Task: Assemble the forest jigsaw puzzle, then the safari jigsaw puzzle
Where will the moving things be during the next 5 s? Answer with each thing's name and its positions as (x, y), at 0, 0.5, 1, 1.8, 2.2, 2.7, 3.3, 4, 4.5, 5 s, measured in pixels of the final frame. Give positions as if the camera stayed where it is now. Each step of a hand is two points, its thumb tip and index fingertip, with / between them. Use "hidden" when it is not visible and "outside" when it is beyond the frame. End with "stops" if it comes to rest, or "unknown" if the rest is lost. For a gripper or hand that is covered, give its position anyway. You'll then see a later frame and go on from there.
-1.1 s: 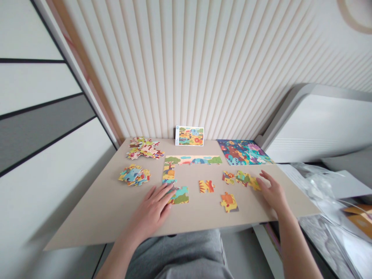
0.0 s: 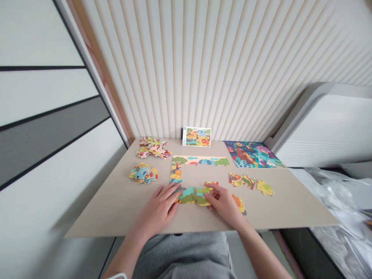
yellow-green puzzle piece: (264, 188) (264, 188) (264, 188) (264, 188) (264, 188) (264, 188) (265, 187) (267, 189) (218, 196) (209, 193)
yellow puzzle piece with red grass: (212, 184) (212, 184) (210, 185) (221, 177) stops
right hand: (206, 194)/(204, 186) (202, 193)/(201, 186) (207, 189)/(207, 183) (268, 173)/(266, 173) (239, 202)/(235, 198) (260, 191)/(258, 189) (264, 191)/(268, 182) (265, 191)/(271, 183) (224, 204)/(218, 188) (218, 201)/(211, 202)

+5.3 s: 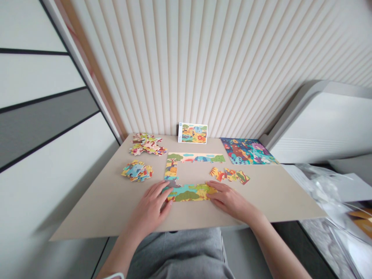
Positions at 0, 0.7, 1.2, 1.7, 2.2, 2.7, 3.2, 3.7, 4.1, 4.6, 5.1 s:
yellow puzzle piece with red grass: (217, 174) (217, 174) (217, 174) (217, 174) (217, 174) (216, 190) (213, 190) (220, 189) (218, 190) (218, 192) (218, 193)
left hand: (170, 200)/(175, 191) (170, 200)/(174, 190) (173, 205)/(180, 192) (172, 205)/(181, 194) stops
right hand: (214, 199)/(207, 200) (240, 179)/(239, 173) (242, 182)/(241, 176) (234, 189)/(231, 185) (219, 180)/(217, 170) (226, 190)/(220, 183) (223, 199)/(213, 190) (227, 198)/(217, 193) (227, 199)/(218, 195) (229, 199)/(217, 196) (224, 204)/(216, 199)

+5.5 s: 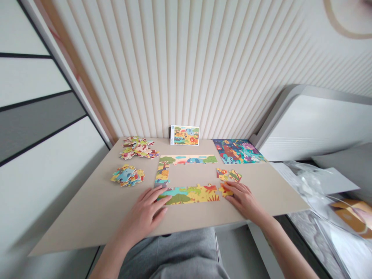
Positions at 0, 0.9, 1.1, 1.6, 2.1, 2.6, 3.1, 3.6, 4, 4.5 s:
right hand: (229, 196)/(224, 185) (226, 201)/(218, 196) (228, 193)/(221, 190) (225, 179)/(224, 168) (227, 173)/(228, 165) (222, 175)/(222, 172) (223, 177)/(221, 172) (223, 179)/(220, 175) (239, 176)/(240, 172) (239, 172)/(240, 172)

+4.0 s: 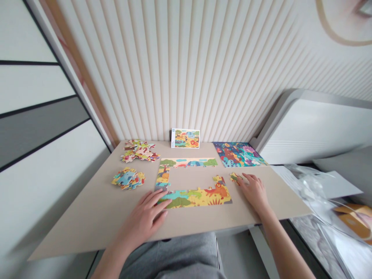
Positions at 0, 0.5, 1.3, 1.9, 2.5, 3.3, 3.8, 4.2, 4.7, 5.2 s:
puzzle piece with brown tree trunk: (235, 177) (235, 179) (218, 170) (216, 170) stops
left hand: (164, 211)/(172, 201) (164, 211)/(172, 201) (164, 212)/(172, 200) (164, 211)/(172, 200) (164, 212)/(172, 201) (164, 211)/(172, 200) (164, 212)/(172, 201) (164, 211)/(172, 200) (164, 212)/(172, 200) (194, 191)/(198, 181)
right hand: (239, 179)/(240, 175) (240, 175)/(240, 175) (224, 165)/(222, 165) (221, 165)/(219, 164) (221, 167)/(218, 164) (220, 169)/(217, 166) (218, 175)/(215, 172) (217, 174)/(217, 172) (217, 174)/(218, 168) (217, 174)/(219, 167)

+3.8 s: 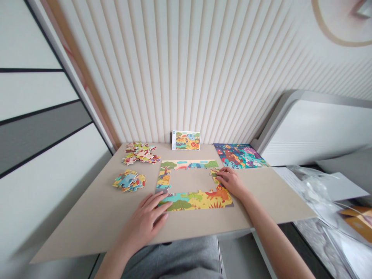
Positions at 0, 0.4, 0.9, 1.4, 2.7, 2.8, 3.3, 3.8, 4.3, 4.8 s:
left hand: (165, 214)/(172, 203) (165, 214)/(173, 202) (164, 214)/(172, 203) (195, 194)/(199, 183) (214, 173)/(213, 165) (214, 172)/(214, 166) (214, 173)/(215, 169) (213, 173)/(216, 170) (213, 178)/(217, 176) (194, 183)/(198, 172)

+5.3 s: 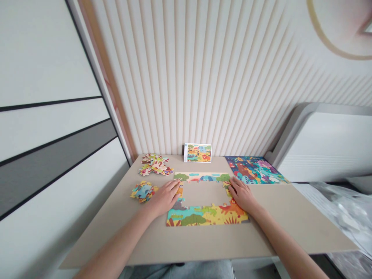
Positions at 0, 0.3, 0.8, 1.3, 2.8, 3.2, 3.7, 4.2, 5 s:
green and turquoise puzzle piece: (201, 216) (201, 216) (201, 216) (201, 216) (201, 216) (201, 216) (201, 216) (197, 215) (202, 237)
yellow-green puzzle piece: (214, 215) (214, 215) (214, 215) (214, 215) (214, 215) (214, 215) (214, 215) (211, 215) (219, 236)
yellow puzzle piece with red grass: (229, 215) (229, 215) (229, 215) (229, 215) (229, 215) (229, 215) (229, 215) (226, 214) (238, 235)
orange and grey corner puzzle piece: (242, 215) (242, 215) (242, 215) (242, 215) (242, 215) (242, 215) (242, 215) (239, 213) (252, 233)
orange and yellow animal puzzle piece: (232, 198) (232, 198) (232, 198) (232, 198) (232, 198) (232, 198) (232, 198) (231, 196) (240, 210)
puzzle piece with brown tree trunk: (227, 186) (227, 186) (227, 186) (227, 186) (227, 186) (227, 186) (227, 186) (227, 186) (235, 198)
partly assembled safari puzzle border: (205, 195) (205, 195) (205, 195) (205, 195) (205, 195) (205, 195) (205, 195) (203, 194) (208, 209)
left hand: (179, 194)/(182, 186) (181, 190)/(184, 184) (181, 186)/(184, 180) (181, 189)/(182, 180) (174, 212)/(176, 203) (172, 215)/(175, 203) (171, 214)/(173, 202) (170, 223)/(172, 209) (165, 245)/(172, 228)
right hand: (230, 188)/(229, 181) (226, 185)/(224, 178) (226, 182)/(224, 176) (231, 187)/(227, 180) (236, 185)/(230, 183) (237, 188)/(229, 184) (237, 184)/(231, 181) (237, 203)/(231, 195) (248, 220)/(240, 207)

